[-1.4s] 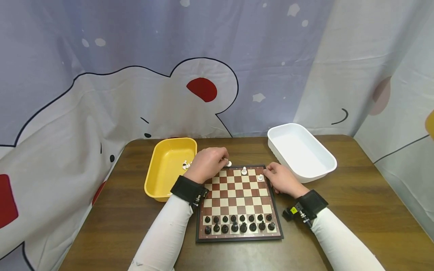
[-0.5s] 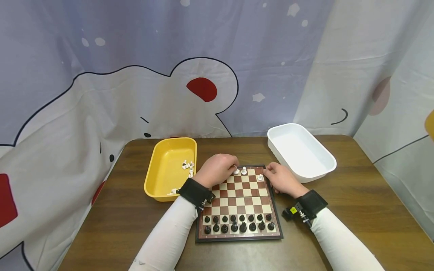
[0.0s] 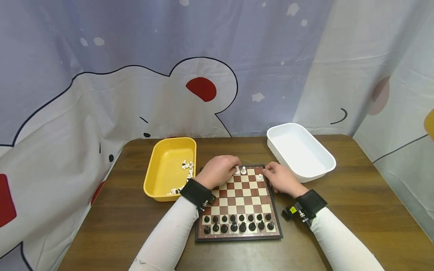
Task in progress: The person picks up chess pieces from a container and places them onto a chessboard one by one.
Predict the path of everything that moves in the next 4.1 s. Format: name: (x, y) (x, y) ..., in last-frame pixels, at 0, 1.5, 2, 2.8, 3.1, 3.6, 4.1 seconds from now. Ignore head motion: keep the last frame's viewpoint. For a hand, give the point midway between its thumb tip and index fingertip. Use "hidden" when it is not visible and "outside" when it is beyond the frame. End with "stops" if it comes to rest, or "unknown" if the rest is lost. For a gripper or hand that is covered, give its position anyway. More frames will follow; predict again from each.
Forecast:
left hand: (237, 166) (226, 157) (202, 146) (182, 150) (185, 154) (187, 162) (185, 165)

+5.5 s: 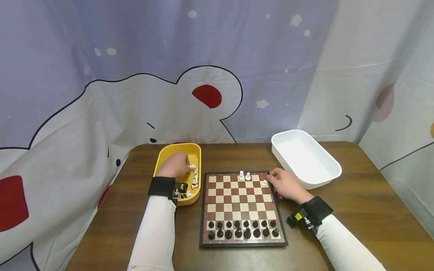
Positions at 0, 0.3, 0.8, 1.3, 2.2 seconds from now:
white chess knight: (192, 167) (192, 165) (190, 158) (194, 150) (205, 148)
left hand: (189, 169) (187, 166) (189, 159) (193, 150) (204, 149)

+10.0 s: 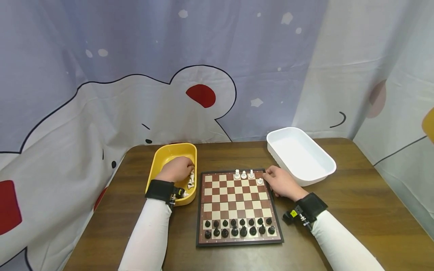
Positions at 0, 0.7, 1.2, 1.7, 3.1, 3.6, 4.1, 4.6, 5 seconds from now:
white chess pawn: hidden (188, 169) (189, 162) (192, 156) (217, 158) (226, 161) (235, 167) hidden hidden
left hand: (192, 168) (189, 168) (188, 160) (190, 154) (214, 157) (223, 161) (231, 165) (239, 172) (244, 177)

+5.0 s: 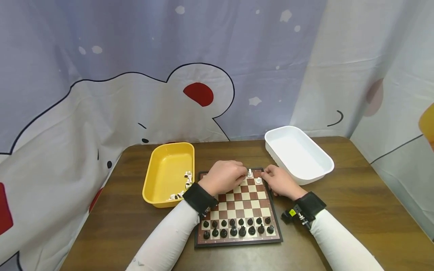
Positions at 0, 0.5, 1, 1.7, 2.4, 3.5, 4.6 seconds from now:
left hand: (242, 176) (247, 178) (248, 180) (249, 177) (239, 169) (196, 157) (188, 167)

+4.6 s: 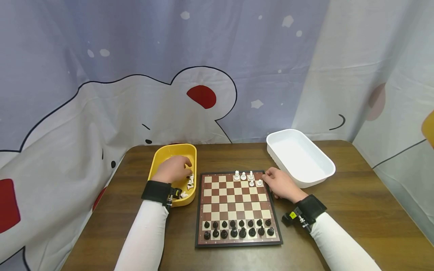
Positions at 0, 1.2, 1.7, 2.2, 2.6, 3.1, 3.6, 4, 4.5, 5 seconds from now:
white chess pawn: hidden hidden hidden (189, 166) (195, 163) (204, 160) (217, 164) (228, 170) (235, 177) (240, 182)
left hand: (190, 168) (190, 173) (188, 172) (188, 166) (191, 162) (202, 159) (214, 163) (225, 170) (233, 175) (238, 180)

